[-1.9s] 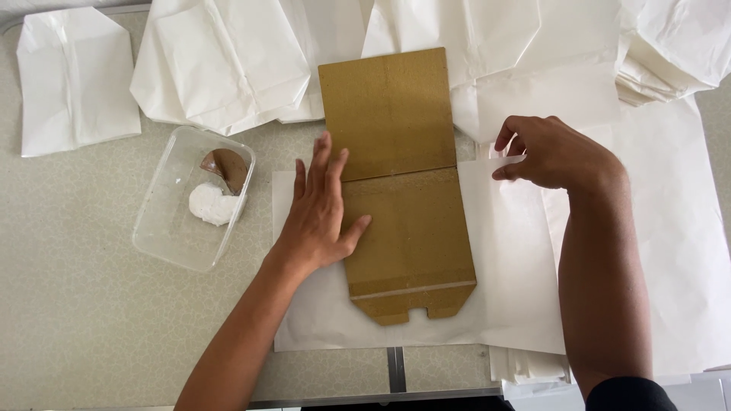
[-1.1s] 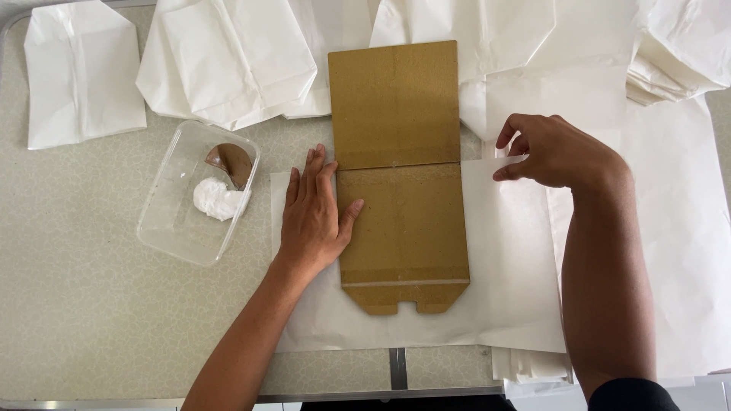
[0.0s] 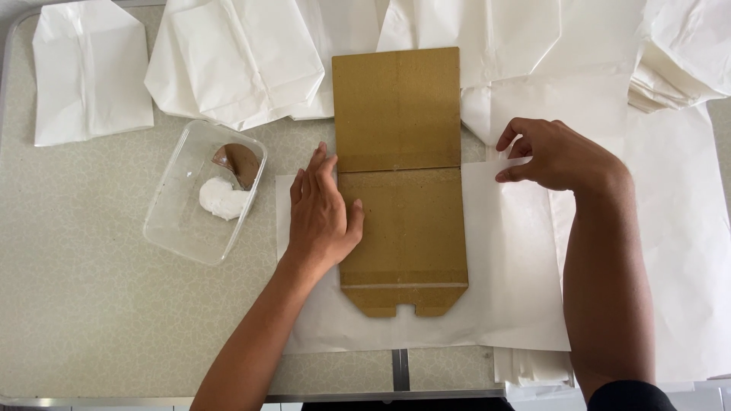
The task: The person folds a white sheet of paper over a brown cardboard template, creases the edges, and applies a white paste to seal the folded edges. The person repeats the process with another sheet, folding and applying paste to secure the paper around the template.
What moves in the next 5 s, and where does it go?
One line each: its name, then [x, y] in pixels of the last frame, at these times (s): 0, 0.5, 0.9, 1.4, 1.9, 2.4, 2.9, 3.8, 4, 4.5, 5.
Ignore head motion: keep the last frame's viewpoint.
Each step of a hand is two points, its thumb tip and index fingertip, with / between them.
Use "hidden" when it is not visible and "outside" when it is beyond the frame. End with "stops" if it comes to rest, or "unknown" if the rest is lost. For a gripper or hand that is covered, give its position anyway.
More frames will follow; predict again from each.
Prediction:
white paper sheet: [425, 256] [425, 257] [424, 256] [421, 258] [403, 262] [402, 260] [403, 260] [399, 261] [399, 261] [405, 262] [406, 263]
left hand: [358, 203]/[337, 161] [447, 285]/[462, 236] [448, 281]/[461, 233] [445, 281]/[459, 234] [426, 251]/[413, 246] [438, 242]/[433, 244] [440, 243]/[434, 242] [333, 219]/[345, 185] [338, 217]/[331, 181] [345, 219]/[338, 180] [345, 220]/[347, 180]
right hand: [501, 179]/[503, 157] [500, 179]/[504, 157] [504, 181]/[507, 159] [485, 170]/[483, 155] [424, 163]/[409, 160] [439, 147]/[453, 127] [445, 149]/[465, 120] [406, 195]/[401, 178] [407, 200]/[401, 178] [410, 208]/[401, 182] [402, 204]/[408, 148]

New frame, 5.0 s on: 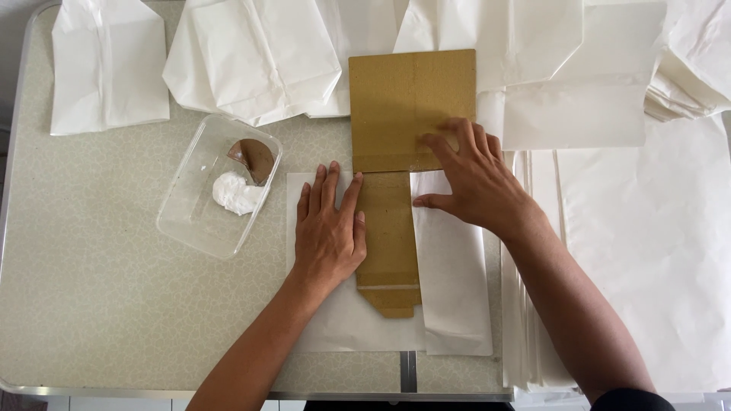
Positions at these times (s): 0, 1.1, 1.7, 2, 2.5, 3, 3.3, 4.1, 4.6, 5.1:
white paper sheet: [416, 261] [407, 261] [398, 260] stops
small brown paste spreader: [251, 158] [251, 158] [251, 158] [251, 158] [247, 142] [213, 151] [212, 154] [418, 154] [413, 162] [410, 152]
left hand: [357, 216]/[359, 177] [406, 264]/[410, 253] [426, 276]/[428, 260] [427, 277]/[430, 262] [431, 275]/[430, 259] [430, 275]/[430, 269] [428, 275]/[428, 270] [437, 263]/[420, 256] [431, 262]/[425, 258] [430, 260]/[423, 257]
right hand: [415, 203]/[422, 147] [399, 196]/[419, 135] [385, 180]/[408, 137] [280, 155]/[279, 134] [274, 140]/[270, 127] [242, 153]/[239, 147] [235, 154]/[243, 145] [436, 168]/[442, 163] [429, 170]/[437, 164] [421, 167]/[436, 161]

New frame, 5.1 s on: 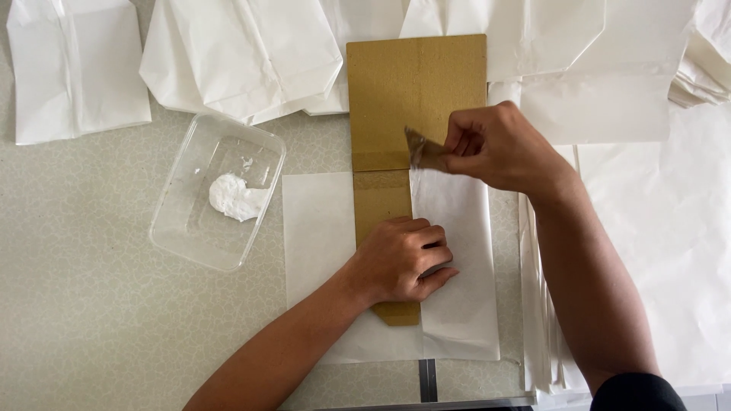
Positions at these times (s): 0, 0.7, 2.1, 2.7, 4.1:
small brown paste spreader: [425, 152] [426, 149] [294, 151] [194, 158] [435, 203]
left hand: [450, 268]/[442, 263] [451, 267]/[442, 263] [455, 270]/[445, 256] [458, 264]/[455, 252] [463, 290]/[450, 288]
right hand: [436, 167]/[452, 160] [432, 168]/[453, 163] [324, 158]/[321, 142] [226, 163]/[223, 154] [443, 214]/[446, 204]

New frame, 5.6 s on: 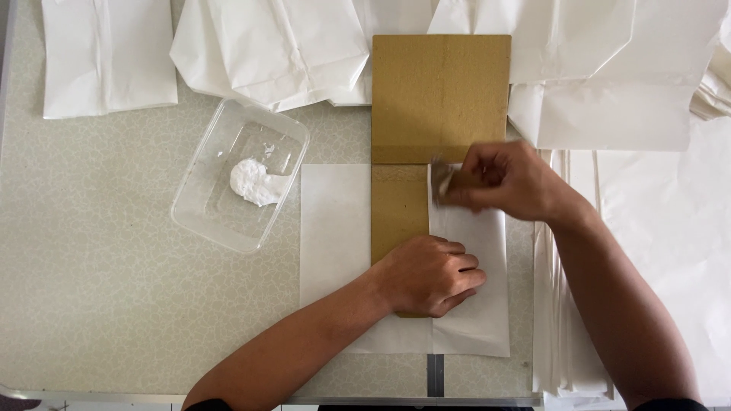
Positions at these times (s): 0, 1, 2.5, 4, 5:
small brown paste spreader: [450, 184] [452, 155] [447, 194] [347, 154] [445, 234]
left hand: [472, 288]/[461, 285] [472, 289]/[456, 290] [473, 299]/[467, 307] [466, 319]/[451, 316] [466, 309]/[454, 319]
right hand: [454, 201]/[460, 189] [451, 175]/[466, 167] [454, 206]/[458, 199] [362, 169]/[372, 156] [453, 245]/[456, 236]

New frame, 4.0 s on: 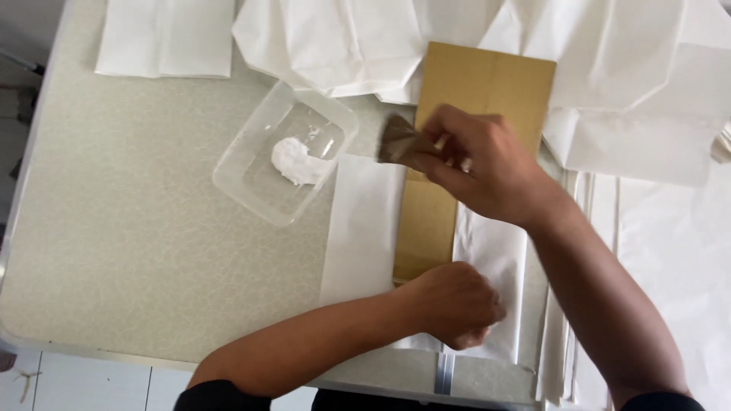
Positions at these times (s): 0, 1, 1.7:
small brown paste spreader: [402, 143] [473, 235] [475, 241]
right hand: [414, 159]/[425, 148] [480, 247]/[483, 239] [486, 245]/[488, 247]

